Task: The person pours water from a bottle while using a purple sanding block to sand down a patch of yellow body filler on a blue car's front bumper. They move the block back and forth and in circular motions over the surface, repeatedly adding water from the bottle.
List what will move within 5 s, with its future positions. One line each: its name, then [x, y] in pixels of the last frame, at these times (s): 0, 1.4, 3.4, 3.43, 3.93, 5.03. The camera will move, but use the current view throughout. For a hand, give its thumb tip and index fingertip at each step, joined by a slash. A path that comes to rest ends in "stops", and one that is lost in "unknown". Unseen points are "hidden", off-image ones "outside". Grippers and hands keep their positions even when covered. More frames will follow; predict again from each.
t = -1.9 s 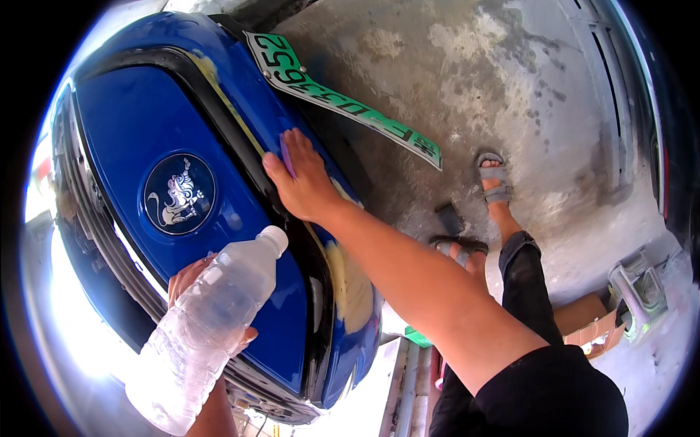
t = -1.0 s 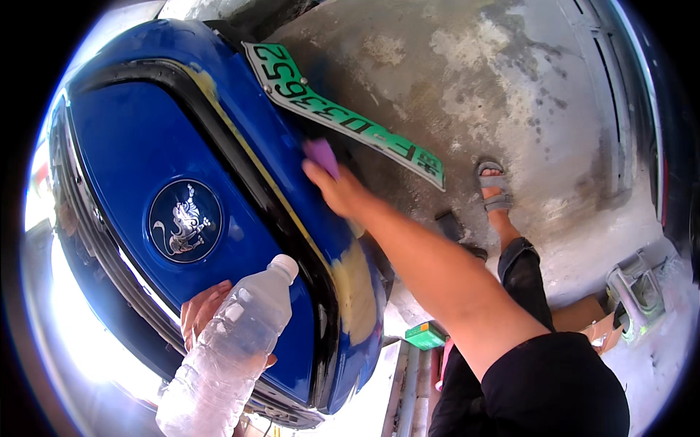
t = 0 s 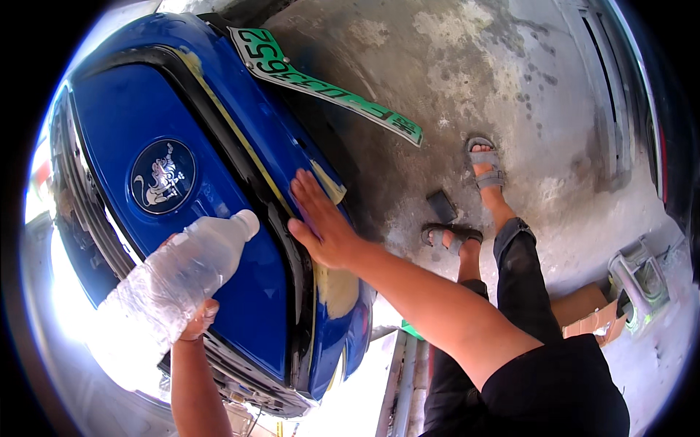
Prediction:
clear plastic water bottle: [170, 293] [265, 389] [227, 370] [223, 365] [234, 377] [236, 379]
purple sandpaper: [308, 222] [360, 272] [318, 391] [319, 397] [324, 376] [326, 357]
left hand: [216, 305]/[169, 247] [301, 386]/[258, 345] [235, 382]/[220, 354] [232, 378]/[216, 350] [255, 387]/[234, 358] [253, 391]/[236, 360]
right hand: [296, 232]/[301, 189] [348, 282]/[352, 251] [307, 381]/[304, 375] [307, 390]/[300, 390] [326, 374]/[309, 377] [320, 349]/[315, 352]

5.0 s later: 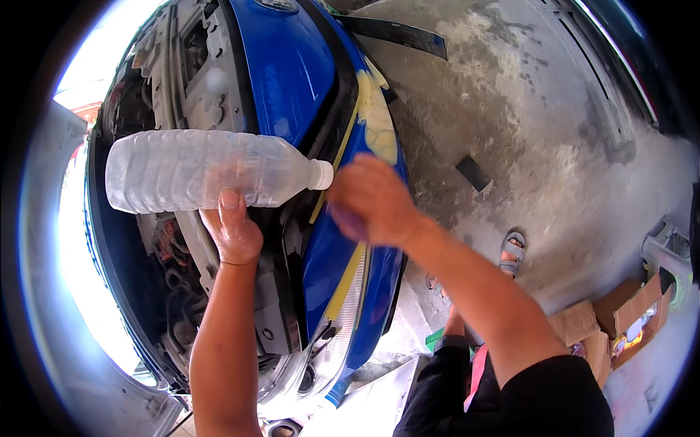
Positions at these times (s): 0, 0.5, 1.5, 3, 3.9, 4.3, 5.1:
clear plastic water bottle: [212, 170] [212, 161] [214, 154] [224, 154] [227, 147] [228, 154] [215, 166]
purple sandpaper: [348, 220] [337, 272] [342, 304] [341, 346] [343, 334] [352, 292] [373, 226]
left hand: [222, 192]/[229, 156] [220, 181]/[239, 153] [222, 171]/[235, 145] [224, 158]/[243, 146] [223, 162]/[239, 137] [223, 169]/[238, 133] [209, 176]/[229, 146]
right hand: [343, 205]/[337, 194] [323, 257]/[317, 244] [341, 290]/[322, 275] [330, 328]/[309, 313] [328, 312]/[308, 295] [326, 276]/[328, 239] [331, 213]/[360, 185]

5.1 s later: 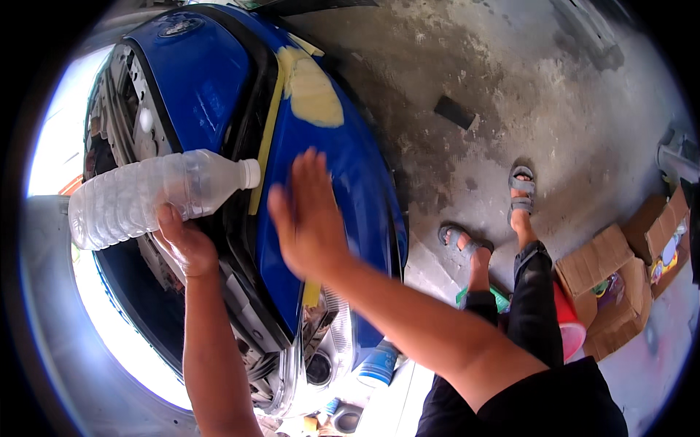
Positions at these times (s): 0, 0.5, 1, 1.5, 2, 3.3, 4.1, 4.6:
clear plastic water bottle: [161, 197] [160, 196] [158, 200] [162, 201] [160, 214] [177, 220] [175, 221] [173, 236]
purple sandpaper: [325, 199] [328, 158] [332, 157] [335, 157] [338, 157] [357, 129] [346, 71] [385, 141]
left hand: [155, 209]/[170, 174] [153, 209]/[167, 177] [159, 208]/[169, 178] [163, 211]/[171, 185] [160, 231]/[162, 207] [197, 256]/[181, 194] [217, 245]/[185, 191] [180, 261]/[176, 204]
right hand: [273, 201]/[302, 162] [299, 169]/[320, 167] [287, 181]/[314, 164] [285, 161]/[317, 141] [321, 147]/[343, 134] [341, 125]/[343, 117] [334, 73]/[326, 88] [381, 137]/[370, 147]

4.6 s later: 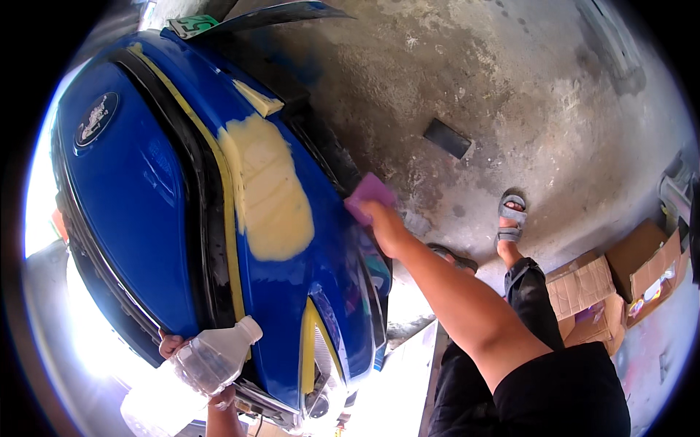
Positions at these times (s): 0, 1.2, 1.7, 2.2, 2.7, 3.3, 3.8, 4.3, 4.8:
clear plastic water bottle: [190, 378] [172, 358] [159, 334] [157, 322] [164, 324] [171, 338] [169, 335] [169, 336] [171, 342]
purple sandpaper: [370, 198] [355, 304] [335, 315] [312, 279] [338, 333] [341, 306] [354, 344] [367, 308] [339, 296]
left hand: [209, 402]/[175, 339] [170, 392]/[151, 322] [169, 358]/[153, 319] [163, 348]/[150, 305] [171, 347]/[152, 302] [186, 367]/[153, 309] [192, 358]/[169, 307] [198, 357]/[180, 313] [192, 362]/[180, 317]
right hand: [365, 198]/[353, 201] [339, 302]/[346, 257] [322, 317]/[334, 276] [310, 290]/[322, 245] [335, 335]/[329, 303] [339, 306]/[317, 286] [347, 348]/[335, 324] [360, 311]/[364, 289] [319, 286]/[339, 282]

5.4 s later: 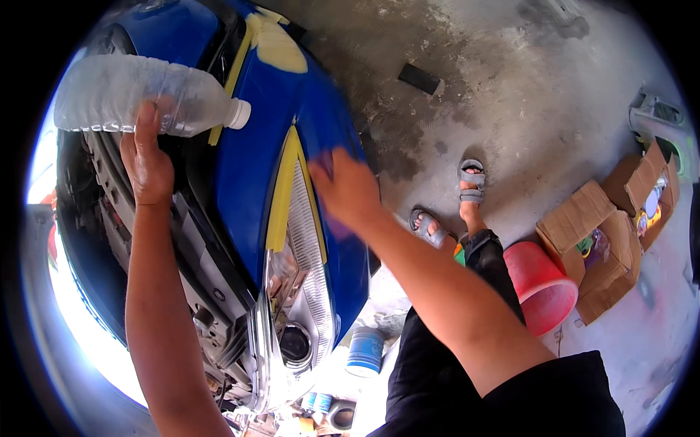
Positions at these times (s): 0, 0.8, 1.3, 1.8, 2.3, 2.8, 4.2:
clear plastic water bottle: [147, 96] [145, 109] [148, 107] [146, 107] [148, 112] [147, 103] [275, 344]
purple sandpaper: [332, 197] [337, 219] [335, 170] [328, 142] [356, 173] [342, 90] [294, 87]
left hand: [146, 105]/[164, 99] [138, 120]/[158, 107] [139, 118]/[157, 102] [134, 117]/[153, 103] [148, 123]/[164, 107] [178, 110]/[176, 103] [290, 318]/[271, 295]
right hand: [314, 167]/[333, 170] [318, 203]/[337, 202] [311, 144]/[331, 150] [306, 118]/[328, 129] [342, 148]/[345, 139] [340, 99]/[342, 88] [294, 100]/[290, 79]

